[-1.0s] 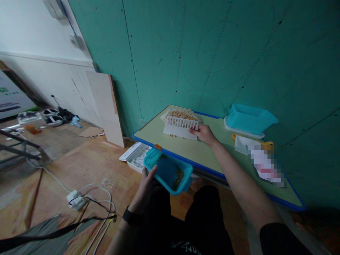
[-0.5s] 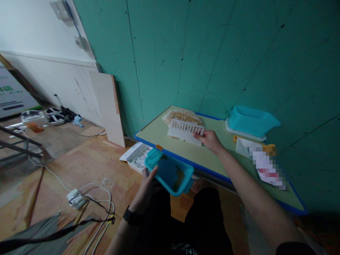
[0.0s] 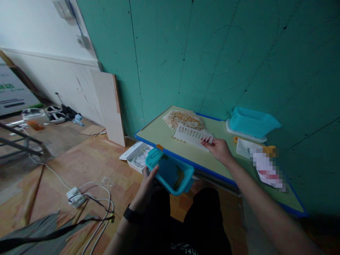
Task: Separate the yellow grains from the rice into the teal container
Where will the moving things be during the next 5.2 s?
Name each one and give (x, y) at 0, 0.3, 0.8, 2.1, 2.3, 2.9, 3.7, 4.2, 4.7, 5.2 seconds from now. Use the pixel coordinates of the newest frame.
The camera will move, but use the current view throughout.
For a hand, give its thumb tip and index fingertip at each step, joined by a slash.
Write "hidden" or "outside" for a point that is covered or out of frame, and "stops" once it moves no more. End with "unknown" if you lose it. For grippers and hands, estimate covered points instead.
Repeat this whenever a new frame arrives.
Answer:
teal container with yellow grains: (170, 172) (170, 171) (170, 171) (166, 171) (166, 171) (166, 171) (167, 171) (167, 172) (167, 171) (162, 167)
white slotted plastic scraper: (193, 137) (196, 145) (187, 157) (195, 125) (188, 120) (181, 122) (179, 123) (177, 125) (175, 126) (176, 131)
left hand: (158, 163)/(153, 162) (157, 162)/(153, 162) (156, 161)/(153, 161) (154, 162)/(151, 161) (154, 162)/(152, 160) (154, 162)/(150, 162) (154, 163)/(150, 162) (154, 163)/(150, 161) (155, 162)/(150, 161) (150, 160)/(147, 159)
right hand: (199, 142)/(200, 145) (201, 148)/(201, 149) (197, 160)/(192, 158) (199, 130)/(200, 132) (193, 124)/(195, 127) (184, 124)/(188, 128) (183, 126)/(186, 129) unknown

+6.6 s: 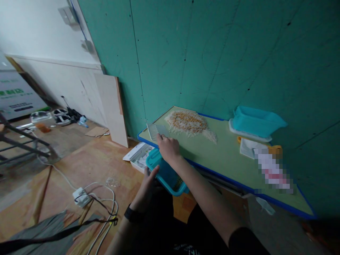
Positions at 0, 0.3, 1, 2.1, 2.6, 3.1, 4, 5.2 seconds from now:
teal container with yellow grains: (166, 174) (166, 174) (169, 172) (169, 172) (169, 171) (171, 172) stops
white slotted plastic scraper: (155, 133) (162, 132) (179, 138) (211, 133) (219, 133) (216, 134) (210, 135) (205, 136)
right hand: (161, 140)/(157, 136) (164, 139)/(162, 140) (186, 148)/(181, 142) (217, 143)/(216, 146) (223, 138)/(223, 144) (218, 133)/(219, 143) (214, 138)/(214, 142) (208, 138)/(212, 145)

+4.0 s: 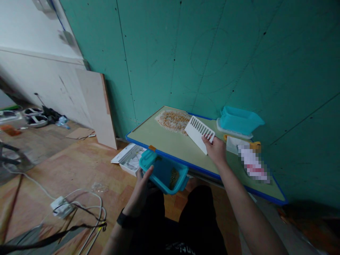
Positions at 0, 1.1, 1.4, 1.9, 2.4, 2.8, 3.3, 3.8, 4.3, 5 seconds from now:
teal container with yellow grains: (164, 172) (164, 172) (164, 172) (164, 173) (164, 172) (164, 172) (163, 171) (166, 173) (161, 169) (158, 170)
white slotted plastic scraper: (200, 134) (194, 135) (193, 135) (191, 136) (188, 137) (186, 137) (188, 139) (194, 150) (186, 139) (179, 153)
right hand: (203, 137)/(203, 141) (198, 137)/(201, 143) (197, 137)/(201, 144) (195, 139)/(200, 145) (193, 139)/(195, 142) (192, 141)/(194, 145) (194, 142)/(194, 145) (200, 155)/(199, 156) (191, 146)/(191, 150) (188, 155)/(184, 152)

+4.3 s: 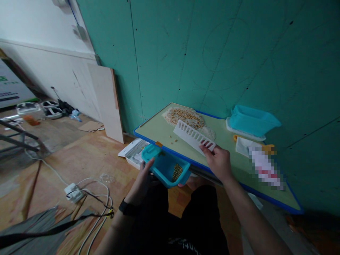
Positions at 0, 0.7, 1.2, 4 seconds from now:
teal container with yellow grains: (166, 166) (163, 166) (168, 175) hidden
white slotted plastic scraper: (194, 137) (186, 151) (204, 126) (199, 129)
right hand: (199, 145)/(198, 149) (196, 153)/(192, 151) (209, 126)/(211, 129) (203, 131)/(205, 133)

